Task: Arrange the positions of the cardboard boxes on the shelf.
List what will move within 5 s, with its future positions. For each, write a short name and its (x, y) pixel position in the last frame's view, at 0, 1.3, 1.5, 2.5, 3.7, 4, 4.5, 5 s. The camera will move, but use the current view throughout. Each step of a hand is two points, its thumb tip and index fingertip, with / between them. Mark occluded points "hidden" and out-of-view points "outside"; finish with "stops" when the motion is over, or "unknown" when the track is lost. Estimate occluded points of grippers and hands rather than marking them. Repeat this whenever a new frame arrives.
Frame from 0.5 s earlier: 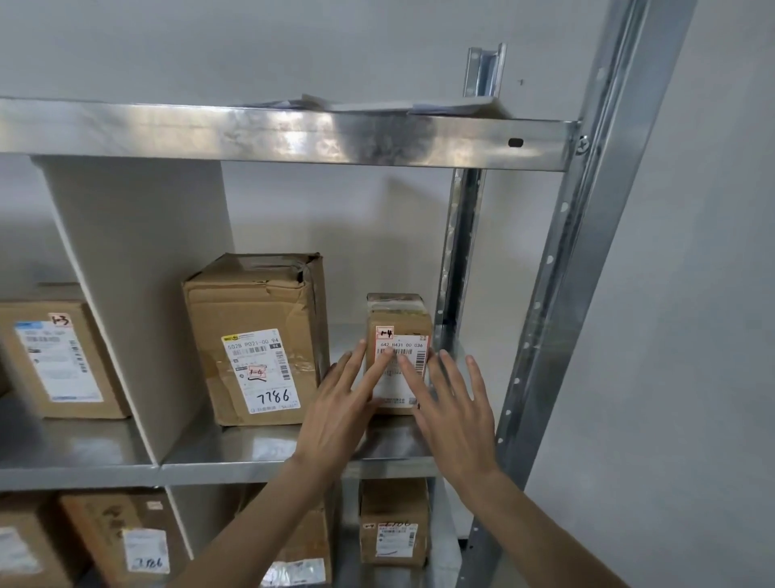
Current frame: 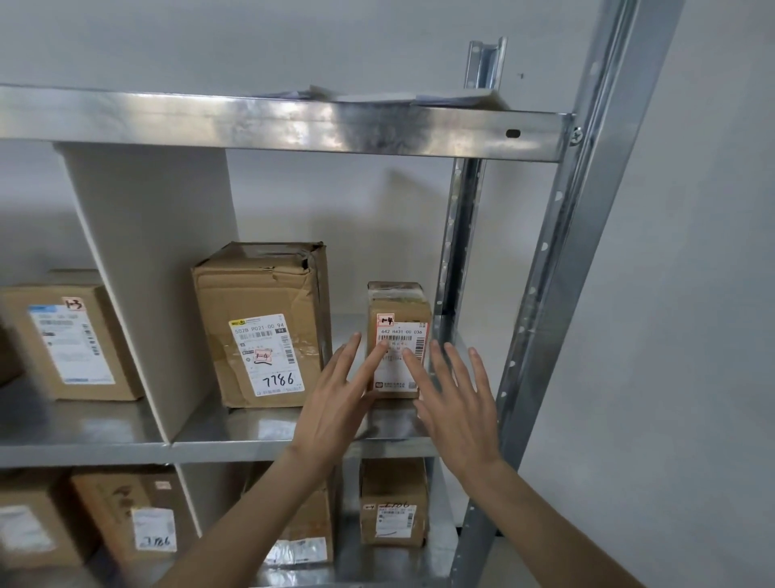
medium taped cardboard box with low white label: (300, 519) (300, 519) (300, 519) (300, 519) (300, 519) (300, 519) (292, 490) (294, 479)
left hand: (376, 403)/(380, 339) outside/(368, 532) (375, 579)/(377, 524) (371, 534)/(383, 495) (306, 573)/(306, 532) (280, 579)/(274, 534) (275, 560)/(273, 515) (277, 547)/(277, 504)
right hand: (418, 417)/(417, 347) outside/(417, 537) (409, 587)/(413, 529) (407, 529)/(407, 494) (328, 575)/(335, 532) (309, 581)/(310, 532) (314, 560)/(311, 515) (321, 537)/(314, 503)

